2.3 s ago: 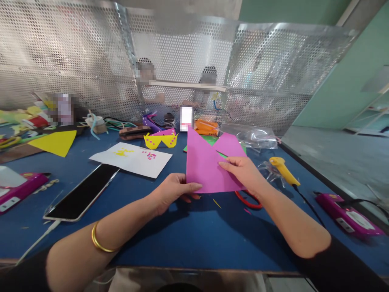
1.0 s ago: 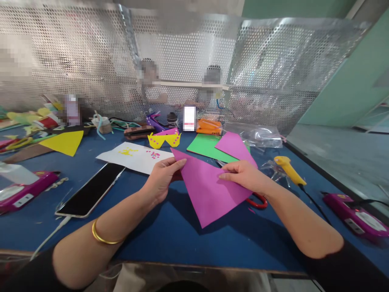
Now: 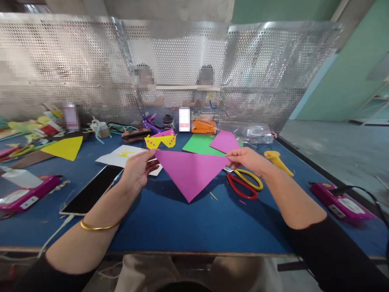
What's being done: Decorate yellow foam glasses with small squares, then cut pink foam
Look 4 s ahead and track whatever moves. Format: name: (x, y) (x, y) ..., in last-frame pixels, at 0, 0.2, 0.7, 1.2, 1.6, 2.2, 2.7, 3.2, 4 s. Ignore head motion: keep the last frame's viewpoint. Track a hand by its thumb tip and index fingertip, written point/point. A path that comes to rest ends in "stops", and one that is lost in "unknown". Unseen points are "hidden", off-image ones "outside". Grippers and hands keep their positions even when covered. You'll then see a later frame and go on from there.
pink foam triangle: (191, 171) (192, 178) (187, 182) (191, 185) (196, 184) (174, 147) (183, 165) (191, 183) (191, 183)
left hand: (158, 152)/(158, 152) (158, 159)/(156, 159) (152, 168)/(149, 168) (156, 158)/(155, 152) (202, 168)/(198, 172) (174, 138)/(173, 137) (185, 154)/(185, 153) (198, 157)/(201, 158) (198, 156)/(193, 162)
right hand: (224, 160)/(224, 160) (225, 164)/(224, 162) (222, 165)/(223, 164) (223, 156)/(221, 156) (225, 145)/(221, 145) (209, 148)/(212, 152) (212, 143)/(217, 150) (198, 154)/(205, 161) (193, 157)/(201, 170)

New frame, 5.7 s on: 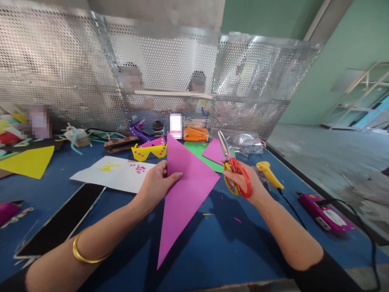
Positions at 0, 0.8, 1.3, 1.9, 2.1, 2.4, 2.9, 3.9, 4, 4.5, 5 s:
pink foam triangle: (185, 185) (183, 189) (174, 181) (181, 187) (182, 186) (182, 187) (185, 188) (210, 162) (209, 164) (190, 202) (195, 213)
scissors with red and yellow handles: (233, 168) (227, 176) (232, 173) (222, 181) (224, 181) (223, 180) (219, 185) (240, 171) (237, 173) (245, 191) (253, 198)
left hand: (184, 172)/(178, 169) (188, 180)/(186, 183) (184, 176)/(181, 182) (189, 183)/(185, 189) (188, 182)/(184, 186) (188, 183)/(184, 188) (191, 186)/(188, 190) (179, 175)/(174, 180) (178, 172)/(173, 177) (164, 191)/(160, 193) (166, 209)/(162, 209)
right hand: (223, 172)/(223, 168) (214, 179)/(216, 171) (220, 178)/(220, 170) (209, 187)/(212, 177) (212, 185)/(214, 176) (210, 185)/(215, 175) (206, 192)/(212, 179) (226, 171)/(232, 164) (222, 173)/(229, 167) (240, 192)/(241, 185) (257, 200)/(258, 193)

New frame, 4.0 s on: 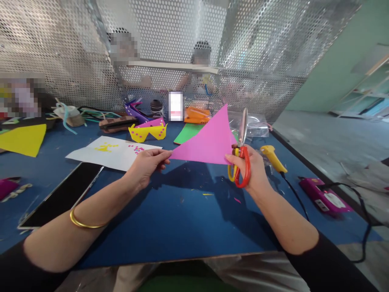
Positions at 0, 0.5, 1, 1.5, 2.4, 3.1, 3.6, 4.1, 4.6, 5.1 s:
pink foam triangle: (210, 144) (189, 182) (194, 193) (192, 200) (192, 199) (191, 191) stops
scissors with red and yellow handles: (240, 155) (245, 174) (252, 180) (257, 183) stops
left hand: (177, 152)/(171, 158) (161, 172)/(158, 173) (164, 188)/(161, 188) (164, 183)/(167, 176) (184, 229)/(188, 216) (183, 210)/(183, 214) (184, 209)/(180, 216) (182, 210)/(181, 214) stops
right hand: (224, 155)/(231, 149) (240, 174)/(242, 168) (257, 182)/(258, 176) (205, 213)/(195, 206) (212, 214)/(197, 208) (208, 208)/(207, 212) (208, 208)/(211, 214) stops

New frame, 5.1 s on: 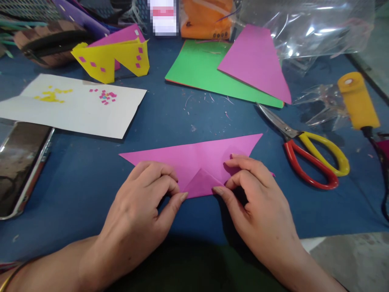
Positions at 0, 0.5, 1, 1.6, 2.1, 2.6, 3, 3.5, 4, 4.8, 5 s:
left hand: (179, 188)/(177, 197) (178, 189)/(177, 197) (174, 190)/(176, 198) (174, 190)/(175, 199) (175, 191)/(177, 199) (185, 213)/(206, 196) (197, 220)/(206, 195) (190, 213)/(196, 191) (188, 211)/(191, 197) (192, 212)/(199, 198) (201, 223)/(204, 200)
right hand: (223, 185)/(229, 193) (225, 182)/(227, 189) (225, 182)/(228, 191) (232, 181)/(229, 191) (231, 183)/(234, 193) (230, 183)/(233, 194) (222, 215)/(205, 201) (212, 221)/(203, 202) (211, 221)/(202, 200) (212, 212)/(201, 194) (216, 215)/(203, 196)

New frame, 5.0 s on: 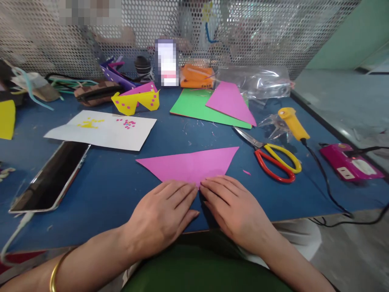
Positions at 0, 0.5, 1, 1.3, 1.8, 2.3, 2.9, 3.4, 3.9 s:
pink foam triangle: (190, 167) (192, 168) (193, 168) (192, 167) (190, 170) (190, 169) (193, 174) (185, 167) (193, 97)
left hand: (198, 207)/(199, 192) (195, 210)/(198, 194) (196, 208)/(201, 192) (195, 209)/(197, 193) (181, 218)/(186, 193) (192, 231)/(194, 194) (195, 180)/(184, 157) (193, 162)/(192, 155) (154, 113)/(154, 115)
right hand: (208, 202)/(199, 190) (206, 219)/(197, 198) (221, 210)/(217, 188) (201, 216)/(197, 189) (200, 218)/(197, 189) (231, 190)/(231, 177) (212, 178)/(225, 159) (213, 170)/(214, 162) (202, 109)/(202, 108)

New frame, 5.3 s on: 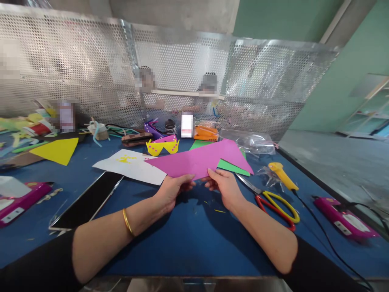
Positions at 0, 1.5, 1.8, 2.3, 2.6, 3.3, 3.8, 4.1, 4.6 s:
left hand: (196, 175)/(193, 176) (201, 179)/(199, 185) (199, 180)/(200, 185) (195, 177)/(193, 182) (196, 177)/(193, 184) (200, 179)/(199, 187) (198, 176)/(196, 182) stops
right hand: (205, 169)/(205, 175) (201, 175)/(204, 180) (202, 176)/(204, 179) (201, 175)/(203, 181) (204, 173)/(207, 181) (203, 173)/(205, 179) (202, 173)/(206, 180) (197, 178)/(199, 182) (200, 176)/(202, 181)

